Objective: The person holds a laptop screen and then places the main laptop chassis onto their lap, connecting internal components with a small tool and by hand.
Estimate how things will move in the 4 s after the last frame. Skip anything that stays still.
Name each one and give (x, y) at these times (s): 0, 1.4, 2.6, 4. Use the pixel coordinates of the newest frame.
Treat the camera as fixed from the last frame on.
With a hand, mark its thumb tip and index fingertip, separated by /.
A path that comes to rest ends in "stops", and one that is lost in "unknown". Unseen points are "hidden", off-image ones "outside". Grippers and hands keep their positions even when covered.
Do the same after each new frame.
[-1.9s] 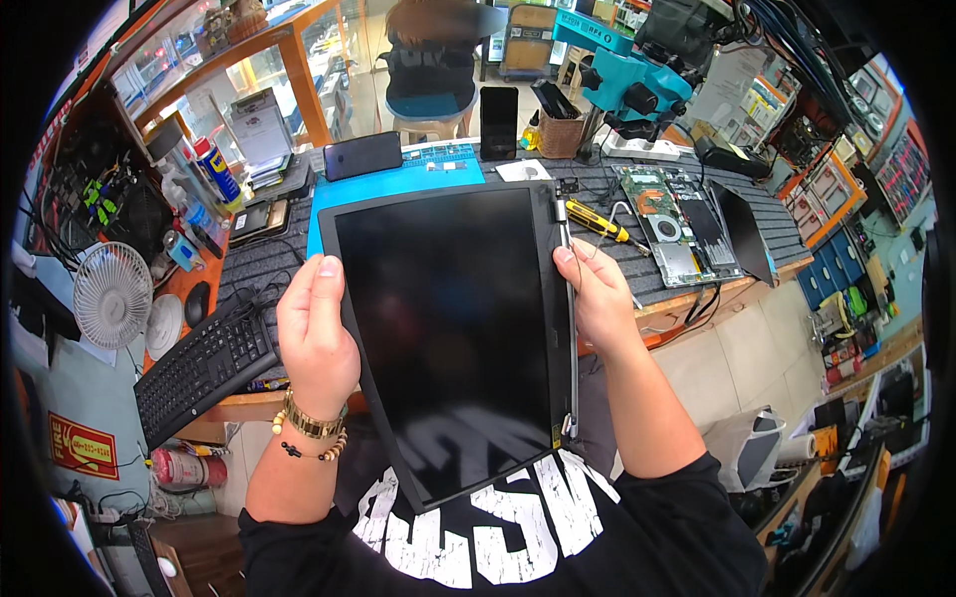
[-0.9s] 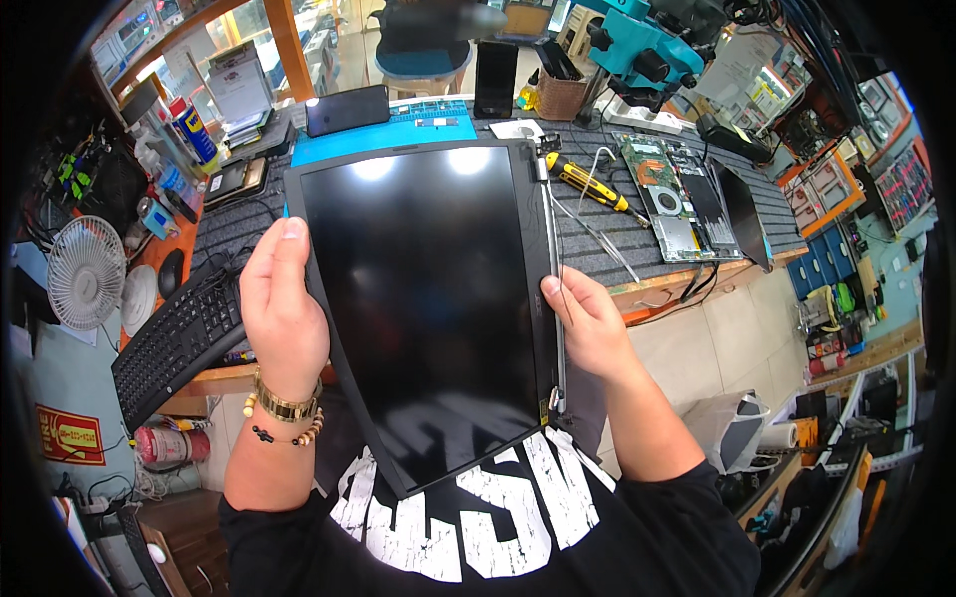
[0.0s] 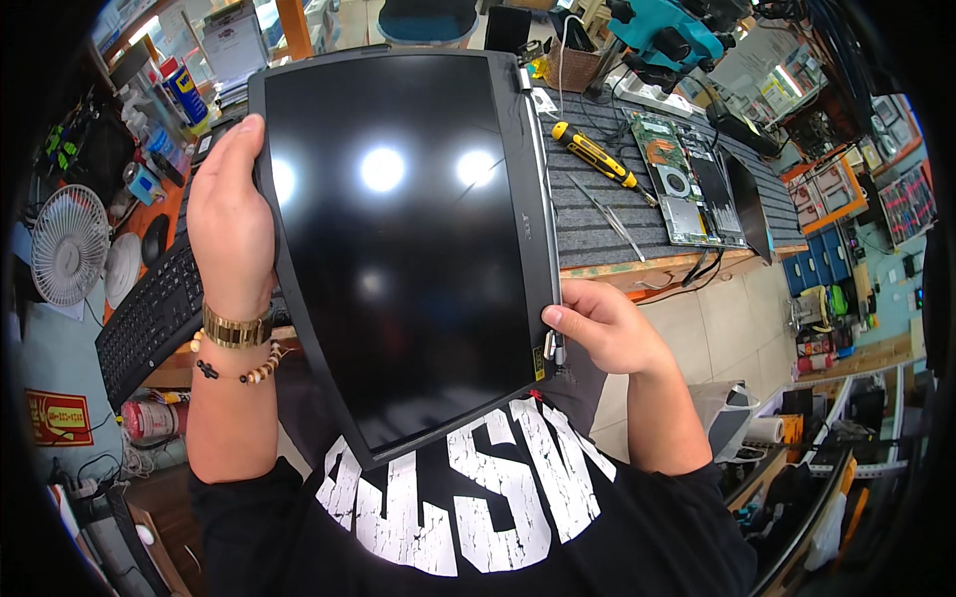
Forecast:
black laptop screen assembly: (406, 242) (510, 220) (548, 191) (560, 173)
left hand: (247, 127)/(268, 114) (410, 222)/(387, 272) (412, 278)/(405, 327) (371, 246)/(413, 270)
right hand: (548, 312)/(533, 315) (628, 228)/(604, 221) (661, 217)/(633, 212) (690, 222)/(653, 227)

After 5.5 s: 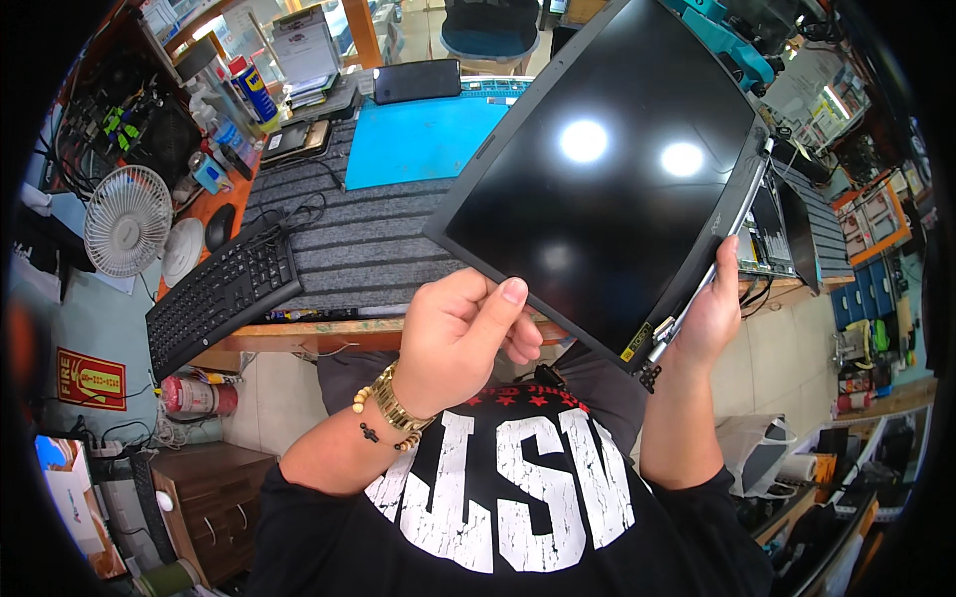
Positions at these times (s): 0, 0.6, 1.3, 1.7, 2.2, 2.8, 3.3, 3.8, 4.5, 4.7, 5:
black laptop screen assembly: (612, 187) (598, 180) (604, 184) (591, 183) (587, 181) (557, 144) (540, 140) (565, 123) (566, 149) stops
left hand: (518, 287)/(524, 317) (571, 327)/(568, 367) (598, 338)/(594, 368) (613, 361)/(598, 383) (616, 361)/(609, 394) (581, 349)/(553, 229) (491, 155)/(489, 135) (466, 73)/(456, 37) (473, 200)/(481, 142) (480, 185)/(483, 159) (477, 198)/(472, 191)
right hand: (733, 244)/(702, 224) (724, 232)/(693, 214) (728, 228)/(693, 212) (726, 228)/(686, 209) (723, 232)/(678, 214) (637, 234)/(598, 227) (537, 216)/(477, 238) (642, 115)/(705, 25) (484, 157)/outside (485, 151)/outside (494, 152)/outside

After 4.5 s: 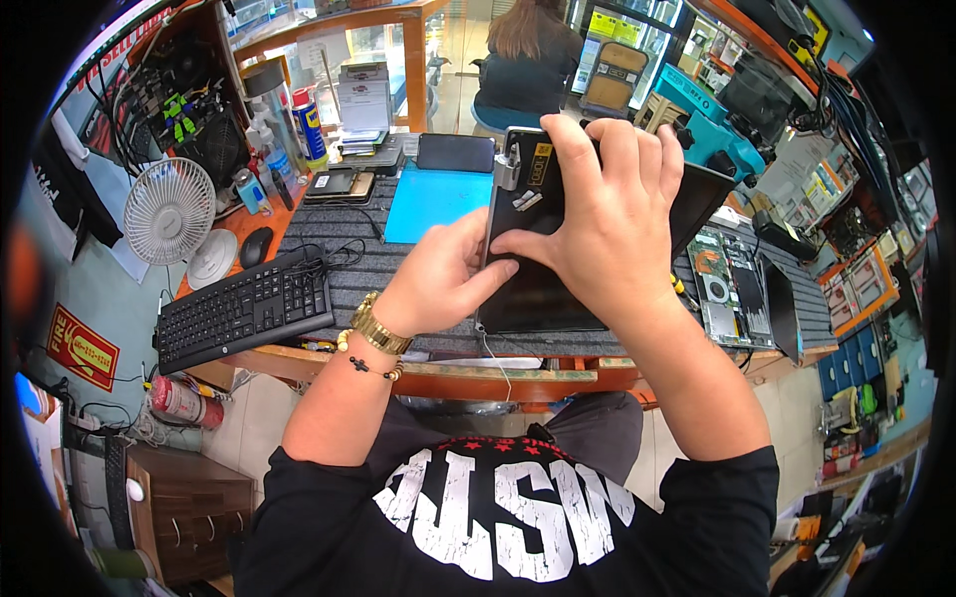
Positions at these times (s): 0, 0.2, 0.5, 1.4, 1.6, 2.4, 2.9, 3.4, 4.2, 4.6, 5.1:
black laptop screen assembly: (590, 239) (595, 238) (594, 240) (589, 243) (589, 247) (599, 255) (611, 260) (607, 280) stops
left hand: (511, 269)/(523, 224) (518, 258)/(522, 237) (513, 268)/(509, 261) (521, 217)/(528, 206) (521, 216)/(530, 207) (523, 240)/(535, 223) (526, 256)/(541, 229) (534, 273)/(546, 247) (530, 275)/(541, 250) (530, 273)/(543, 251) (532, 265)/(543, 246)
right hand: (528, 237)/(555, 115) (530, 233)/(560, 123) (537, 236)/(560, 124) (560, 207)/(557, 128) (555, 201)/(568, 143) (567, 204)/(584, 193) (577, 216)/(579, 207) (581, 234)/(584, 217) (605, 237)/(619, 228) (594, 234)/(619, 219) (571, 239)/(594, 219)

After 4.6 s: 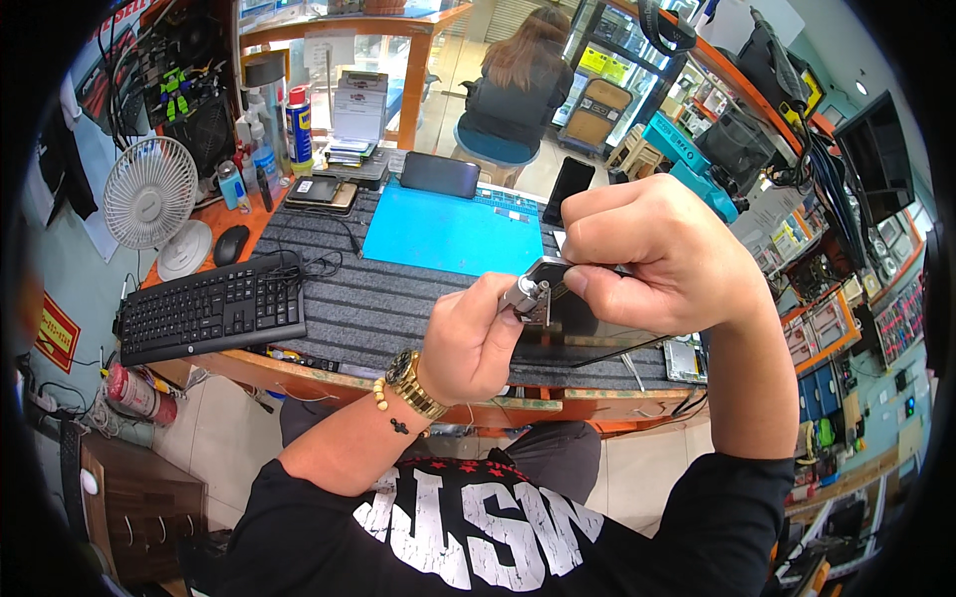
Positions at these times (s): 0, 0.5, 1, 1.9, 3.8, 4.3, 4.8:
black laptop screen assembly: (597, 322) (594, 322) (591, 307) (575, 279) (460, 308) (460, 315) (461, 320)
open laptop chassis with motherboard and battery: (686, 358) (686, 358) (686, 358) (686, 358) (696, 329) (699, 331) (693, 372)
left hand: (517, 307)/(531, 287) (520, 299)/(532, 282) (524, 286)/(527, 280) (489, 329)/(486, 309) (444, 355)/(456, 344) (445, 355)/(463, 358) (465, 395)/(472, 423)
right hand: (590, 279)/(614, 267) (568, 282)/(588, 264) (566, 266)/(588, 251) (705, 259)/(705, 264) (729, 367)/(721, 374) (742, 367)/(740, 364) (750, 416)/(739, 404)

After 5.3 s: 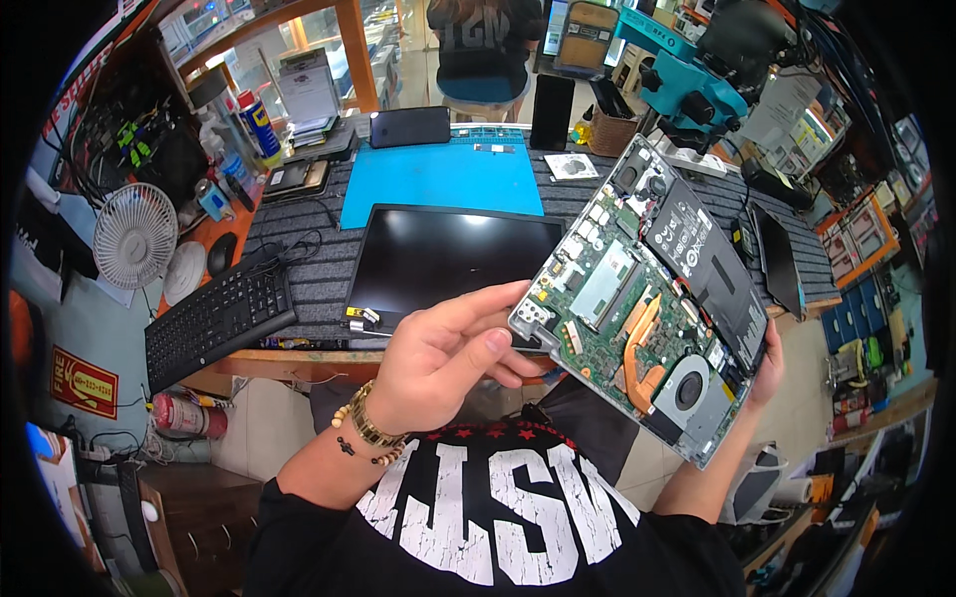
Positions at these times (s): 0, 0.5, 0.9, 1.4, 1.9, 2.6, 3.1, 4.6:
open laptop chassis with motherboard and battery: (654, 298) (648, 301) (644, 300) (647, 300) (655, 303) (673, 310) (658, 295) (403, 221)
left hand: (502, 334)/(524, 285) (521, 373)/(541, 314) (528, 372)/(544, 313) (527, 380)/(548, 319) (492, 380)/(514, 331) (512, 395)/(524, 359) (514, 411)/(525, 378) (195, 285)/(228, 241)
right hand: (768, 320)/(742, 297) (735, 309)/(703, 287) (728, 309)/(695, 288) (735, 308)/(703, 287) (805, 312)/(778, 284) (824, 207)/(799, 205) (813, 202)/(784, 198) (681, 227)/(652, 223)

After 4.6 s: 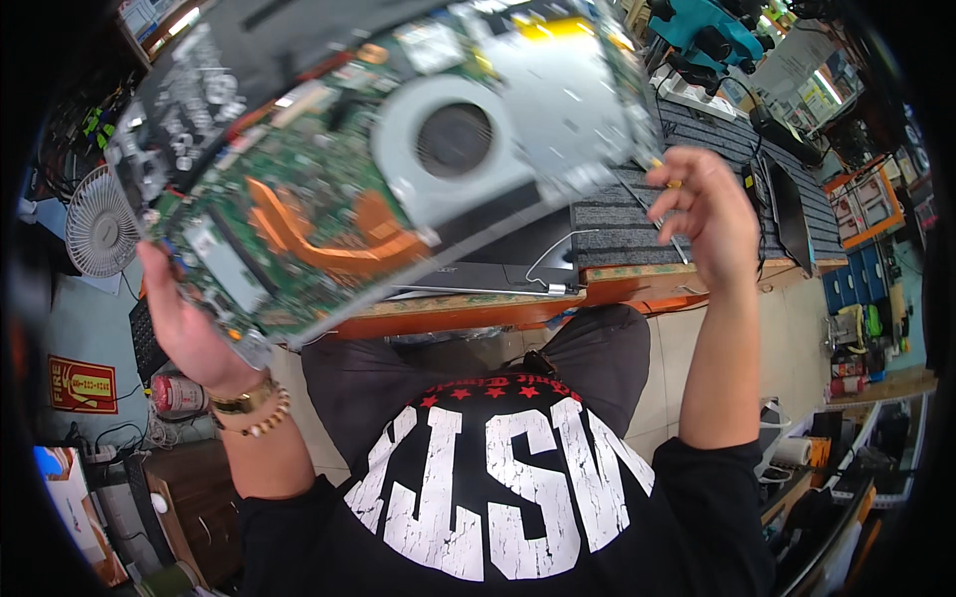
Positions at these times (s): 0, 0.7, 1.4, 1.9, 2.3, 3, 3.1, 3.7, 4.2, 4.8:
black laptop screen assembly: (485, 257) (454, 231) (418, 277) stops
open laptop chassis with motherboard and battery: (381, 157) (398, 126) (467, 160) (473, 169) (469, 179) (459, 184) (459, 185) (461, 189) (465, 191) (465, 182)
left hand: (152, 262)/(182, 205) (248, 146)/(285, 121) (329, 143)/(368, 135) (345, 160)/(376, 157) (343, 177)/(364, 171) (329, 187)/(350, 180) (328, 187)/(350, 181) (328, 194)/(352, 185) (334, 192)/(357, 187) (323, 176)/(353, 171)
right hand: (704, 163)/(670, 157) (606, 278)/(607, 271) (614, 209)/(606, 194) (626, 220)/(619, 203) (624, 222)/(617, 205) (615, 225)/(609, 205) (615, 225)/(608, 205) (616, 228)/(611, 209) (619, 231)/(614, 213) (615, 224)/(608, 207)

